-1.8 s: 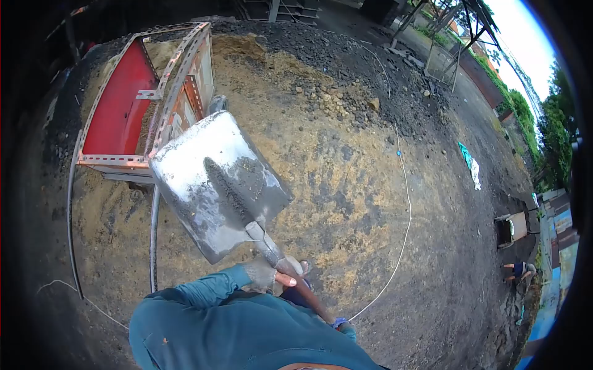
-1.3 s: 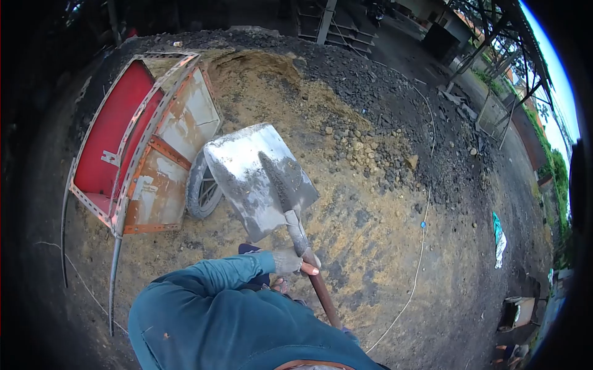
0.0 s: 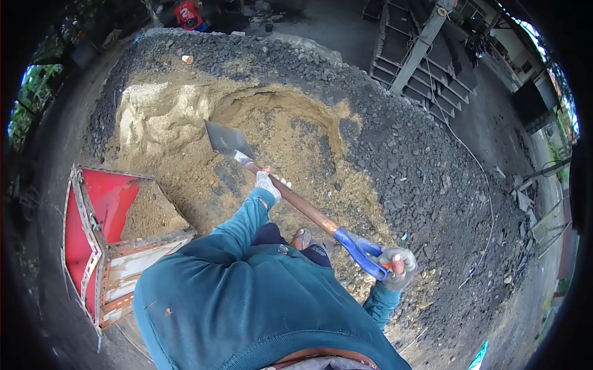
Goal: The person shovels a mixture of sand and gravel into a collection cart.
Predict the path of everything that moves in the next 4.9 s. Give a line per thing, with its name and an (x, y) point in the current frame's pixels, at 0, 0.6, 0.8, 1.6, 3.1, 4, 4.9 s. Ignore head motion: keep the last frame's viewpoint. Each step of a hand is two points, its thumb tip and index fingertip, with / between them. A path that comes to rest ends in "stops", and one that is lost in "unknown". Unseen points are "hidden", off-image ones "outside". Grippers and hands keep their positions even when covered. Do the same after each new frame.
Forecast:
metal shovel with wooden shaft and blue grip: (283, 191) (299, 113) (284, 78) (295, 95) (279, 83) (382, 153) (380, 71)
left hand: (268, 167)/(273, 176) (295, 110)/(306, 119) (275, 79)/(281, 85) (300, 97)/(303, 103) (273, 85)/(276, 86) (381, 166)/(375, 167) (388, 82)/(386, 86)
right hand: (397, 257)/(391, 257) (371, 162)/(370, 162) (336, 91)/(334, 93) (344, 143)/(342, 142) (317, 101)/(316, 103) (342, 225)/(341, 225) (416, 79)/(427, 76)

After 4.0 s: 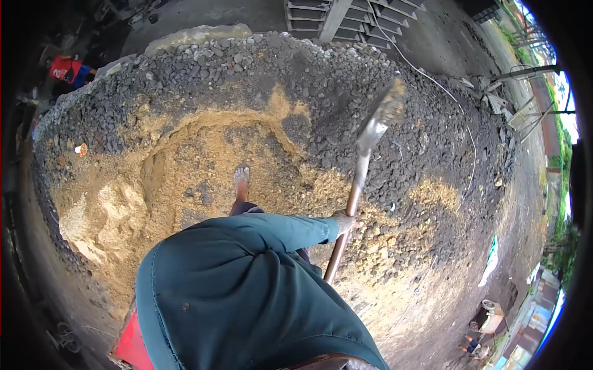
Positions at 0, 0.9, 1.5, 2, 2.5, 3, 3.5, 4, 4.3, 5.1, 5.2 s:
metal shovel with wooden shaft and blue grip: (356, 190) (351, 163) (266, 165) (296, 187) (297, 219) (288, 184) (299, 206) (301, 233) (308, 220) (297, 237) (284, 213)
left hand: (362, 222)/(355, 223) (359, 143)/(355, 145) (283, 159)/(282, 158) (316, 172)/(314, 169) (314, 196)/(311, 193) (300, 156)/(298, 154) (323, 193)/(321, 192) (320, 219)/(318, 218) (323, 204)/(320, 202) (303, 210)/(302, 209) (291, 192)/(289, 192)
right hand: (340, 292)/(339, 290) (427, 301)/(448, 290) (271, 288)/(267, 258) (306, 303)/(308, 281) (302, 323)/(303, 308) (301, 285)/(302, 262) (313, 340)/(331, 326) (302, 350)/(317, 340) (294, 318)/(309, 299) (289, 329)/(292, 315) (274, 294)/(274, 277)

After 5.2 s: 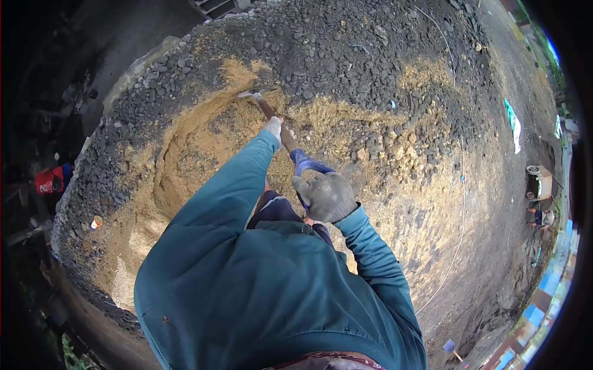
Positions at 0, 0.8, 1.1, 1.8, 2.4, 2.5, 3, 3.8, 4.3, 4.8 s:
metal shovel with wooden shaft and blue grip: (283, 132) (254, 112) (258, 151) (260, 148) (257, 126) (256, 124) (246, 118) (242, 117) (241, 108) (240, 116)
left hand: (283, 121)/(283, 124) (258, 99)/(258, 104) (261, 141)/(261, 144) (272, 141)/(270, 145) (280, 129)/(279, 129) (283, 129)/(282, 129) (264, 118)/(266, 120) (263, 118)/(261, 118) (261, 106)/(259, 109) (265, 118)/(264, 119)
right hand: (313, 205)/(301, 184) (301, 201)/(282, 168) (325, 223)/(309, 202) (295, 198)/(285, 181) (287, 177)/(270, 154) (294, 177)/(277, 152) (265, 161)/(253, 139) (304, 172)/(311, 162) (298, 148)/(314, 131) (300, 161)/(312, 147)

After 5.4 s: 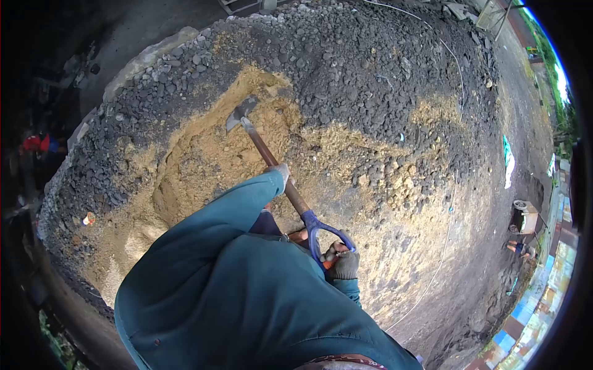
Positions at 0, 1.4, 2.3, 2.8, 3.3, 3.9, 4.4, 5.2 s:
metal shovel with wooden shaft and blue grip: (276, 168) (294, 170) (300, 194) (359, 180) (374, 190) (307, 185) (272, 171) (277, 174)
brown clod of sand: hidden (246, 144) (246, 144) (362, 71) (459, 88) stops
left hand: (283, 170)/(285, 173) (293, 161)/(292, 166) (310, 197)/(309, 199) (361, 197)/(360, 198) (389, 191)/(386, 191) (312, 168)/(312, 171) (281, 171)/(278, 175) (284, 180)/(277, 183)
right hand: (335, 246)/(339, 234) (341, 220)/(351, 207) (364, 244)/(366, 241) (358, 271)/(358, 271) (441, 257)/(439, 251) (398, 258)/(402, 234) (318, 241)/(316, 240) (311, 256)/(307, 254)

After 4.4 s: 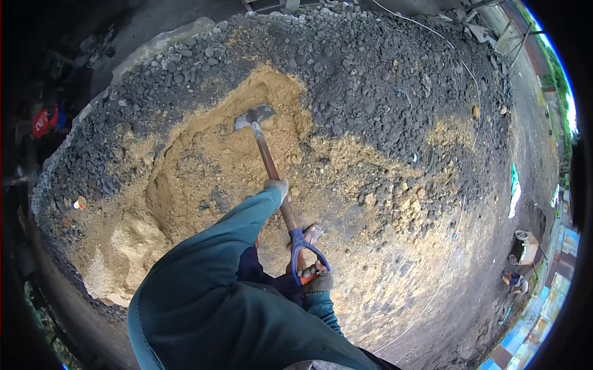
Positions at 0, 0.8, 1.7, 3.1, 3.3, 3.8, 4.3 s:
metal shovel with wooden shaft and blue grip: (274, 180) (280, 184) (248, 200) (201, 205) (207, 216) (192, 211) (179, 198)
left hand: (285, 181)/(281, 185) (287, 191)/(279, 194) (265, 199)/(267, 204) (215, 194)/(215, 196) (238, 210)/(239, 211) (206, 197)/(208, 199) (197, 181)/(200, 183)
right hand: (317, 264)/(315, 263) (307, 281)/(303, 278) (314, 286)/(316, 274) (266, 265)/(266, 255) (308, 282)/(312, 264) (265, 264)/(269, 253) (249, 269)/(252, 249)

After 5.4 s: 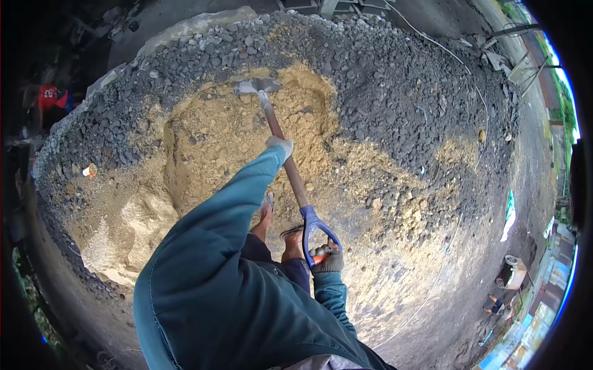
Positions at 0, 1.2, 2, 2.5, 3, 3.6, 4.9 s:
metal shovel with wooden shaft and blue grip: (283, 148) (345, 241) (352, 215) (339, 193) (342, 207) (374, 203) (334, 230)
left hand: (290, 152)/(284, 153) (304, 219)/(303, 218) (326, 198)/(330, 205) (325, 181)/(325, 184) (357, 209)/(357, 210) (405, 216)/(402, 217) (319, 223)/(326, 226)
right hand: (330, 240)/(327, 239) (439, 266)/(425, 266) (419, 240)/(421, 234) (394, 227)/(396, 222) (411, 245)/(412, 245) (419, 265)/(421, 266) (402, 209)/(402, 208)

